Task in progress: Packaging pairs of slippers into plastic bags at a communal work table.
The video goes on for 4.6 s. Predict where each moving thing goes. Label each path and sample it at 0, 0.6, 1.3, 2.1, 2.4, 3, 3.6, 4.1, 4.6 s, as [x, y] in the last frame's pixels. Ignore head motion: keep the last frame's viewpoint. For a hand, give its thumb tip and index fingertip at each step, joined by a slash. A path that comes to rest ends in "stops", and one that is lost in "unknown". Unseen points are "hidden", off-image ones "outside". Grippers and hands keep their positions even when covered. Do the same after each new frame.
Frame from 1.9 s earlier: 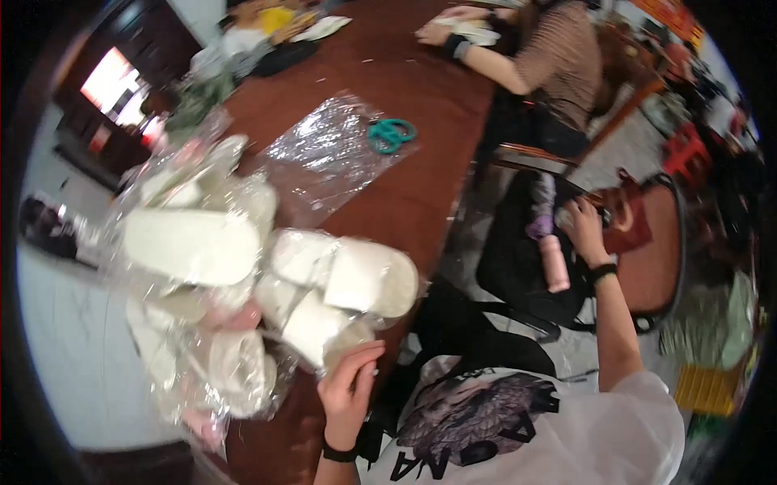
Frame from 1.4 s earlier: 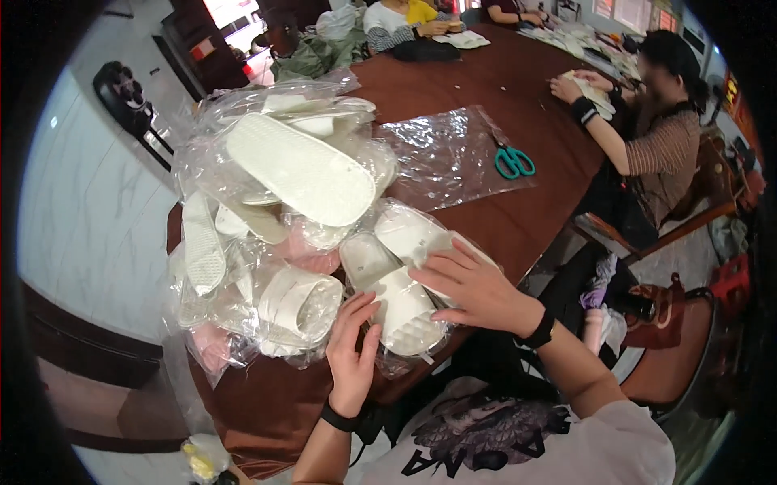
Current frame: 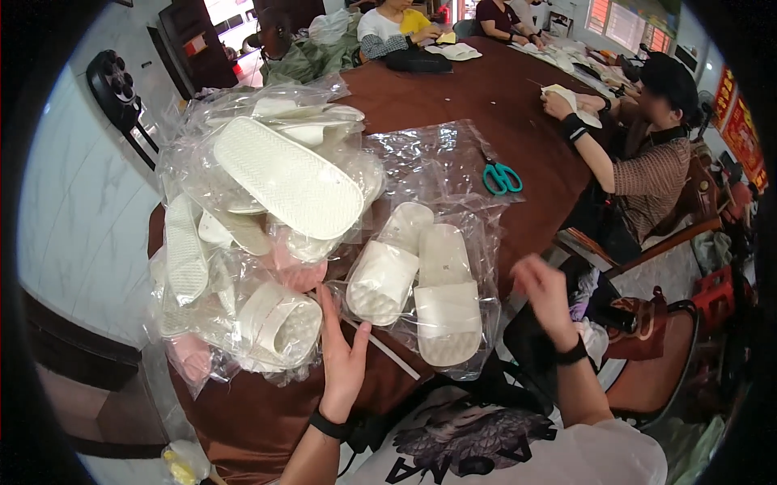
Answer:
pair of white slippers: [419, 281] [418, 294] [413, 293] [413, 293] [409, 294] [412, 288] [434, 247] [491, 116] [514, 116]
teal-handled scissors: [499, 176] [499, 176] [511, 162] [499, 165] stops
left hand: [361, 321]/[320, 283] [334, 314]/[316, 292] [328, 309]/[305, 289] [333, 298]/[317, 273] [333, 295]/[315, 274] [313, 299]/[308, 276] [315, 304]/[298, 284] [324, 297]/[302, 280] [359, 341]/[341, 311]
right hand: [514, 274]/[512, 274] [521, 204]/[514, 209] [528, 178]/[527, 168] [443, 223]/[439, 224] [449, 225]/[440, 222] [443, 215]/[433, 214] [484, 169]/[477, 176] [531, 125]/[525, 122] [467, 248]/[446, 224]

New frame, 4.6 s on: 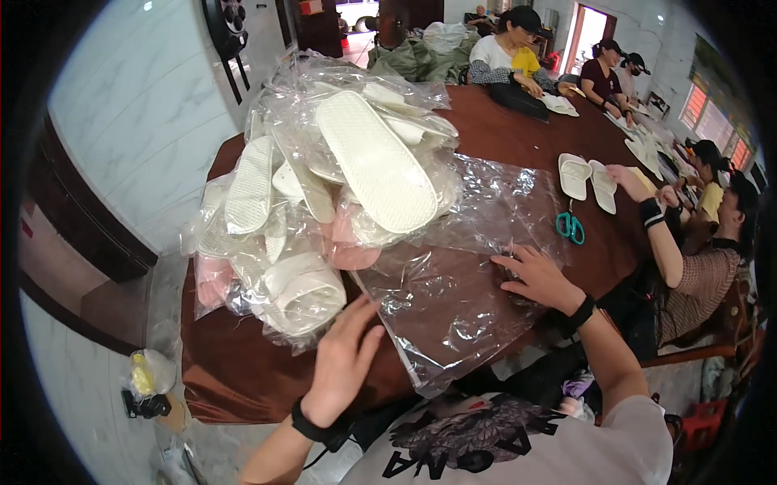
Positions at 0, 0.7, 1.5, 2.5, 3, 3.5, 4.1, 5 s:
pair of white slippers: [376, 162] [374, 164] [474, 290] [461, 289] [447, 299] [483, 285] [579, 190] [571, 127]
clear plastic bag: [447, 309] [425, 287] [413, 331] hidden hidden hidden hidden hidden
clear plastic bag: [371, 156] [370, 159] [472, 293] [467, 291] [461, 301] [472, 297] stops
left hand: [381, 332]/[377, 299] [409, 344]/[412, 312] [408, 344]/[400, 305] [378, 317]/[375, 313] [380, 317]/[374, 313] [370, 317]/[367, 312] [364, 315]/[363, 305] [413, 350]/[419, 320]
right hand: [506, 288]/[496, 259] [418, 188]/[424, 167] [475, 294]/[457, 282] [517, 233]/[509, 223] [513, 260]/[503, 256] [546, 260]/[532, 248] [623, 214]/[629, 209] [529, 252]/[517, 233]

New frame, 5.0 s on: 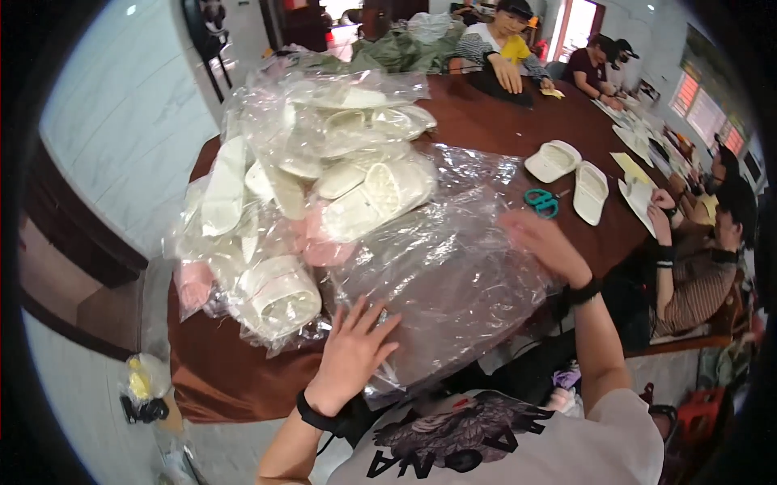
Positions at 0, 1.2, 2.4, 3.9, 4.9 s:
clear plastic bag: [480, 169] [487, 185] [441, 309] [452, 298] [446, 304]
left hand: [393, 344]/[399, 315] [392, 342]/[396, 315] [315, 319]/[351, 291] [381, 355]/[386, 328] [402, 340]/[395, 292]
right hand: [515, 243]/[502, 223] [544, 181]/[544, 178] [557, 251]/[543, 239] [438, 349]/[405, 311] [420, 315]/[383, 276]

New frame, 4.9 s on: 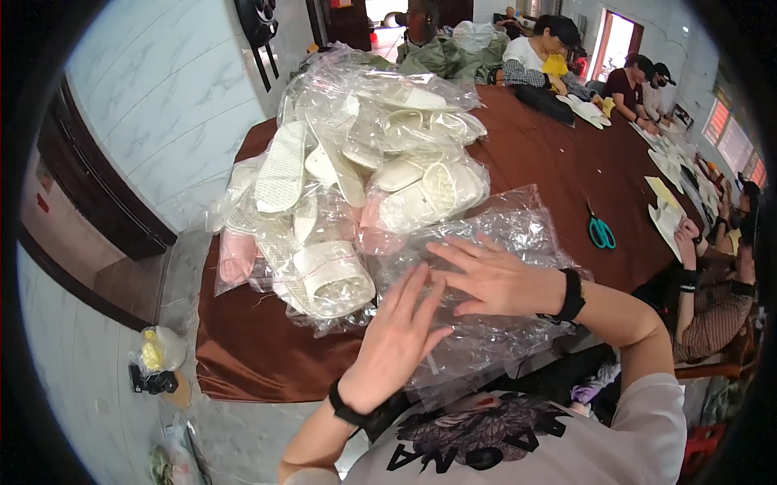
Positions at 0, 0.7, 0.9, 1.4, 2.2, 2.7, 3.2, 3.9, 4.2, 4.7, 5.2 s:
pair of white slippers: [407, 95] [407, 95] [388, 101] [541, 137] [447, 267] [469, 274] [471, 287] [468, 298] [469, 285] [464, 285] [460, 286]
clear plastic bag: [407, 91] [407, 91] [386, 97] [543, 116] [463, 257] [485, 267] [484, 283] [474, 301] [472, 289] [467, 294] [462, 302]
left hand: [444, 332]/[445, 284] [441, 328]/[435, 287] [444, 329]/[439, 288] [434, 327]/[429, 287] [433, 327]/[416, 294] [429, 324]/[414, 287] [426, 321]/[415, 284] [417, 323]/[405, 286] [396, 302]/[399, 292] [396, 302]/[396, 279] [399, 312]/[394, 289]
right hand: [461, 311]/[430, 270] [423, 107]/[408, 74] [412, 91]/[406, 75] [567, 68]/[560, 74] [516, 219]/[514, 200] [566, 209]/[560, 219] [536, 258]/[532, 258] [511, 267]/[503, 266] [516, 270]/[511, 252] [519, 248]/[507, 244] [514, 272]/[504, 244]

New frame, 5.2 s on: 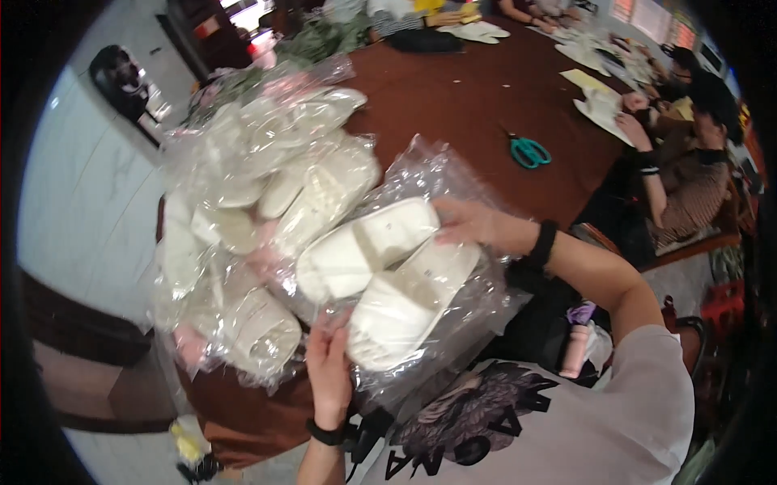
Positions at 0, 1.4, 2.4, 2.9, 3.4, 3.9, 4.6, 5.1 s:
pair of white slippers: [391, 276] [520, 116] [532, 119] stops
pair of white slippers: [255, 333] [255, 333] [234, 375] [246, 410] [291, 441] [379, 291] [373, 299] [356, 309]
clear plastic bag: [407, 285] [419, 272] [405, 277] stops
clear plastic bag: [249, 331] [249, 331] [219, 364] [210, 400] [221, 434] [370, 302] [385, 315] [369, 330]
left hand: [339, 333]/[328, 310] [377, 345]/[345, 308] [163, 402]/[161, 391] [93, 411]/[90, 391] unknown
right hand: [435, 243]/[416, 215] [565, 112]/[563, 107] [441, 312]/[418, 284] [439, 313]/[418, 284] [435, 312]/[414, 286] [432, 301]/[416, 276] [491, 230]/[484, 215] [448, 255]/[425, 225]

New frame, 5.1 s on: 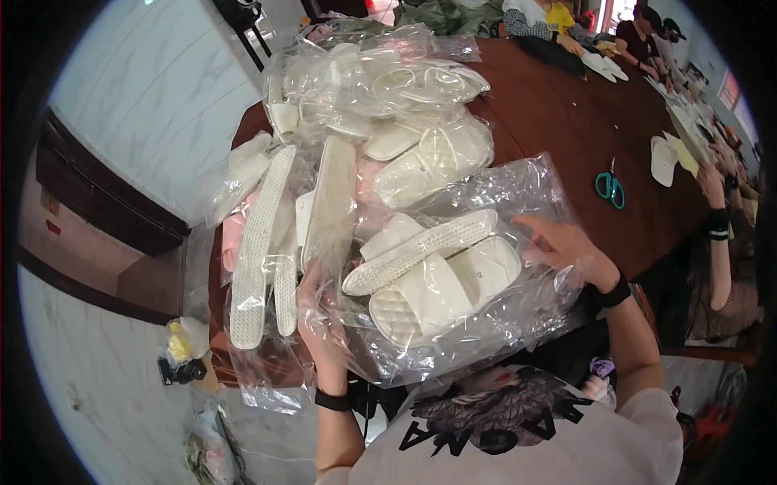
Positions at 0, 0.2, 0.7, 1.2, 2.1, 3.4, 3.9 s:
pair of white slippers: [431, 273] [436, 279] [460, 277] [510, 246] [633, 146] stops
clear plastic bag: [510, 194] [510, 194] hidden hidden hidden [508, 257] [509, 257]
clear plastic bag: [437, 297] [437, 301] [466, 290] [477, 267] [497, 262] [506, 281] [505, 269]
left hand: [332, 293]/[322, 269] [338, 299]/[334, 281] [349, 303]/[349, 297] [357, 262]/[353, 256] [365, 267]/[364, 241] [389, 299]/[381, 251] [404, 274]/[394, 230]
right hand: [530, 257]/[519, 222] [523, 252]/[509, 215] [537, 220]/[536, 209] [584, 183]/[577, 173] [605, 240]/[594, 213] [597, 266]/[593, 227] [625, 256]/[640, 217]

